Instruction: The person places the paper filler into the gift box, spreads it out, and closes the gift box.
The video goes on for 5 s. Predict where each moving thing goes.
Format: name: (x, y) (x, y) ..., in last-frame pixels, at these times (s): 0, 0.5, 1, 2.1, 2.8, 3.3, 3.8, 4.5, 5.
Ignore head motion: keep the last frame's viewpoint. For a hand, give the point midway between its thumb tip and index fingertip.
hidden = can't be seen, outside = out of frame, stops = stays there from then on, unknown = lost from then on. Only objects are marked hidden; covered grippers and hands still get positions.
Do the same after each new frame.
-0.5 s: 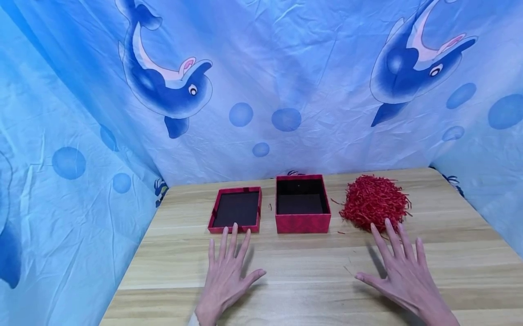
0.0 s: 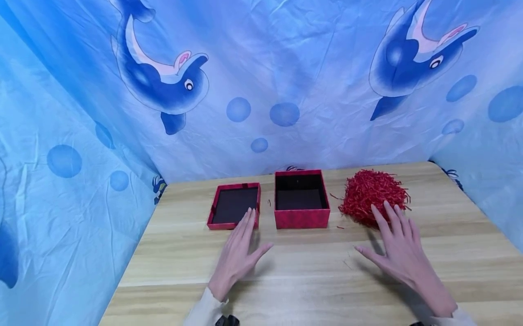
left hand: (258, 228) (269, 212) (273, 206) stops
right hand: (363, 228) (371, 211) (371, 199) (367, 195) (366, 197) stops

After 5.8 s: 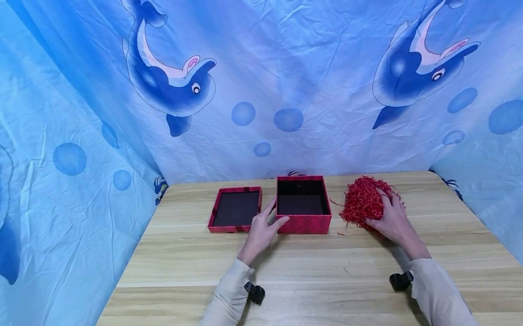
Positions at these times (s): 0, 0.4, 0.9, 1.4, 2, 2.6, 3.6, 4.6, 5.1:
red shredded paper filler: (369, 202) (369, 202) (370, 200) (370, 197) (365, 190) (359, 184) (339, 178) (312, 180) (302, 186)
right hand: (371, 206) (373, 207) (377, 204) (377, 201) (374, 196) (366, 190) (345, 183) (317, 183) (307, 185)

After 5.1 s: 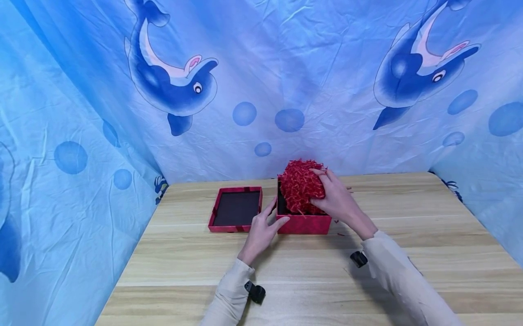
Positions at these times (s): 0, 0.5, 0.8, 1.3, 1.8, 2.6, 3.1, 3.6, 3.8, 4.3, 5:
red shredded paper filler: (302, 187) (301, 187) (300, 189) (301, 192) (302, 191) (302, 192) (302, 191) (301, 195) stops
right hand: (308, 186) (300, 187) (298, 189) (303, 186) (293, 212) (286, 212) (285, 209) (293, 185) (288, 190) (287, 194) (280, 188)

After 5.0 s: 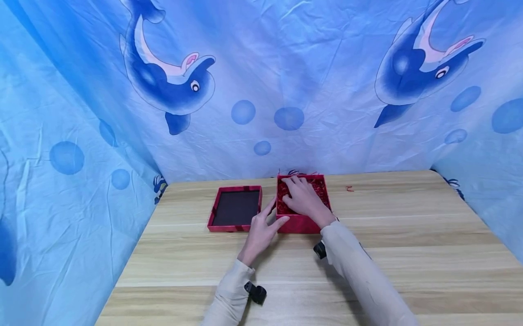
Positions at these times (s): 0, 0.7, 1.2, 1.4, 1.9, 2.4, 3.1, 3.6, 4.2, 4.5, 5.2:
right hand: (279, 188) (278, 195) (295, 198) (294, 198) (298, 188) (290, 198) (292, 193) (289, 198) (281, 199) (282, 202) (286, 195)

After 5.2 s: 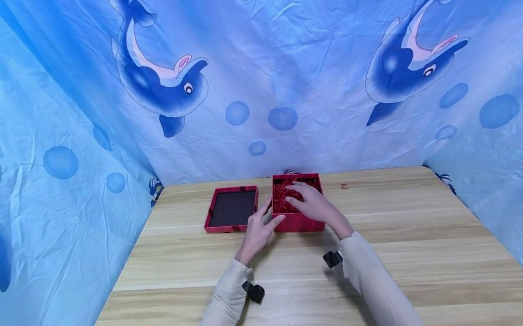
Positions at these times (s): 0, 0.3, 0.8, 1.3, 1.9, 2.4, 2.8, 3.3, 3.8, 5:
left hand: (273, 206) (274, 206) (258, 210) (226, 217) (207, 223) (205, 223) (205, 223) (207, 223) (205, 222) (203, 221)
right hand: (282, 194) (283, 196) (285, 212) (273, 225) (257, 231) (249, 227) (247, 222) (246, 218) (246, 217) (249, 214)

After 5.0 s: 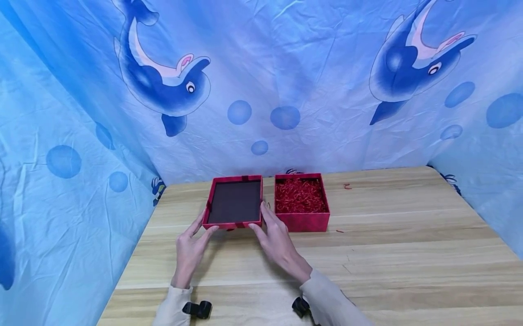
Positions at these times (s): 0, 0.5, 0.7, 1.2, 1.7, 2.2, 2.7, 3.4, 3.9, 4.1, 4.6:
red gift box lid: (234, 202) (239, 198) (245, 196) (261, 191) (274, 189) (285, 188) (294, 186) (299, 184) (299, 175) (299, 173) (298, 171)
left hand: (205, 220) (210, 218) (216, 215) (234, 209) (247, 206) (258, 202) (267, 202) (269, 197) (267, 192) (266, 189) (266, 184)
right hand: (251, 214) (257, 212) (263, 210) (281, 206) (295, 203) (306, 201) (316, 199) (321, 195) (324, 179) (321, 178) (327, 176)

